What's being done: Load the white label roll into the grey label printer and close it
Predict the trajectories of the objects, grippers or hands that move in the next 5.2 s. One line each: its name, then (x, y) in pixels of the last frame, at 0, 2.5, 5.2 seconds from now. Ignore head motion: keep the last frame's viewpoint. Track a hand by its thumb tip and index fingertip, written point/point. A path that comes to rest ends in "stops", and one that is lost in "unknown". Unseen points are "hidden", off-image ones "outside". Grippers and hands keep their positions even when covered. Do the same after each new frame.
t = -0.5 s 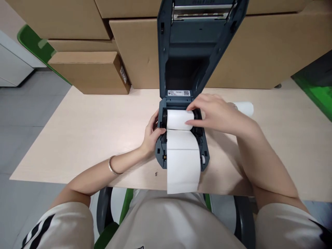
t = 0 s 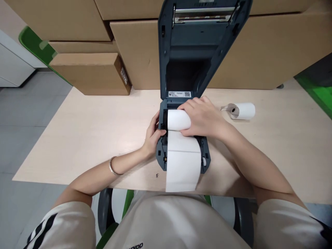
wide white label roll: (179, 120) (212, 118) (212, 118)
narrow white label roll: (242, 111) (225, 138) (179, 131)
left hand: (164, 130)/(162, 111) (164, 131)/(163, 111) (170, 132)/(164, 109)
right hand: (181, 128)/(177, 113) (233, 147)/(219, 135) (195, 169)/(184, 166)

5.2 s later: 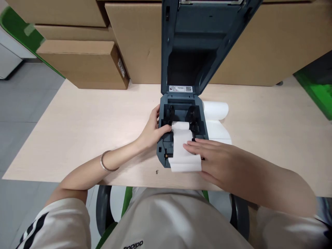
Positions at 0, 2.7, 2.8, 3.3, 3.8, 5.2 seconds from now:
grey label printer with hinged lid: (183, 97) (190, 127) (187, 128) (186, 127) (186, 128) (184, 102)
left hand: (170, 128)/(164, 104) (166, 155)/(162, 127) (162, 174)/(160, 122) (171, 126)/(162, 93) (162, 122)/(160, 97) (171, 129)/(160, 98)
right hand: (196, 165)/(185, 163) (203, 123)/(190, 86) (201, 135)/(188, 86) (195, 138)/(189, 86) (201, 133)/(189, 102) unknown

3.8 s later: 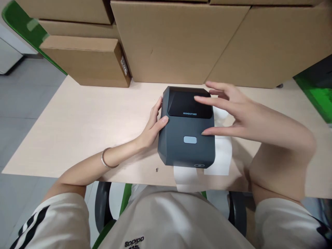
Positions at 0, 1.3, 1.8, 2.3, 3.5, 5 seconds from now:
grey label printer with hinged lid: (187, 127) (185, 101) (184, 96) stops
wide white label roll: (220, 112) (220, 112) (220, 112) (220, 112) (220, 112) (194, 104)
narrow white label roll: hidden (182, 124) (182, 124) hidden (231, 111) hidden
left hand: (163, 120)/(162, 95) (172, 127)/(162, 97) (170, 125)/(164, 97) (166, 123)/(164, 99) stops

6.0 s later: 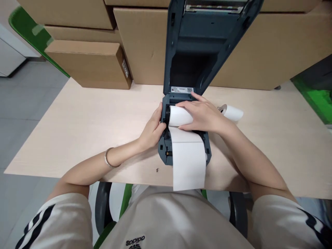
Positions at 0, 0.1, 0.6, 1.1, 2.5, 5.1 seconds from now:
grey label printer with hinged lid: (184, 97) (184, 97) (184, 97) (184, 97) (189, 126) (186, 126)
left hand: (164, 124)/(163, 101) (164, 124)/(164, 102) (164, 124)/(164, 101) (164, 121)/(163, 101) (166, 112)/(155, 91) (152, 139)/(158, 99)
right hand: (179, 124)/(173, 108) (178, 125)/(172, 109) (173, 180)/(167, 143) (180, 184)/(170, 148) (186, 147)/(175, 88) (210, 145)/(192, 87)

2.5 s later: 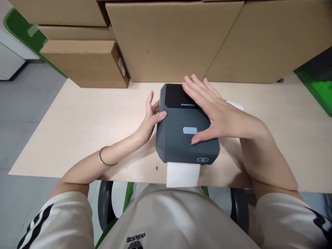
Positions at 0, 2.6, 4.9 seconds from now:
grey label printer with hinged lid: (187, 123) (184, 123) (184, 101)
left hand: (163, 109)/(152, 88) (151, 137)/(156, 97) (168, 112)/(163, 99)
right hand: (184, 144)/(172, 84) (209, 141)/(190, 83) (199, 91)/(197, 85)

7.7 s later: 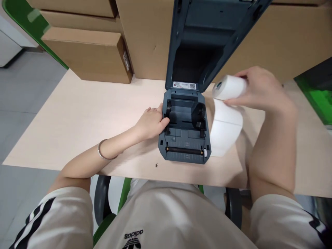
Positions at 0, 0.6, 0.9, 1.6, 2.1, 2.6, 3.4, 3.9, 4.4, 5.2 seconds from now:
grey label printer with hinged lid: (186, 95) (186, 95) (186, 95) (186, 95) (186, 95) (186, 95) (186, 95) (186, 95) (186, 94) (188, 122)
wide white label roll: (230, 88) (215, 103) stops
narrow white label roll: (232, 111) (232, 111) (236, 111) hidden (178, 117) (178, 118) (181, 117) (183, 117) (187, 116) hidden
left hand: (165, 116)/(163, 110) (165, 116)/(163, 110) (163, 116)/(162, 111) (165, 116)/(162, 109) (165, 117)/(163, 110) (165, 117)/(163, 108) (176, 118)/(165, 108) (177, 120)/(166, 104) (189, 166)/(183, 155) unknown
right hand: (219, 102)/(225, 85) (231, 94)/(227, 92) unknown

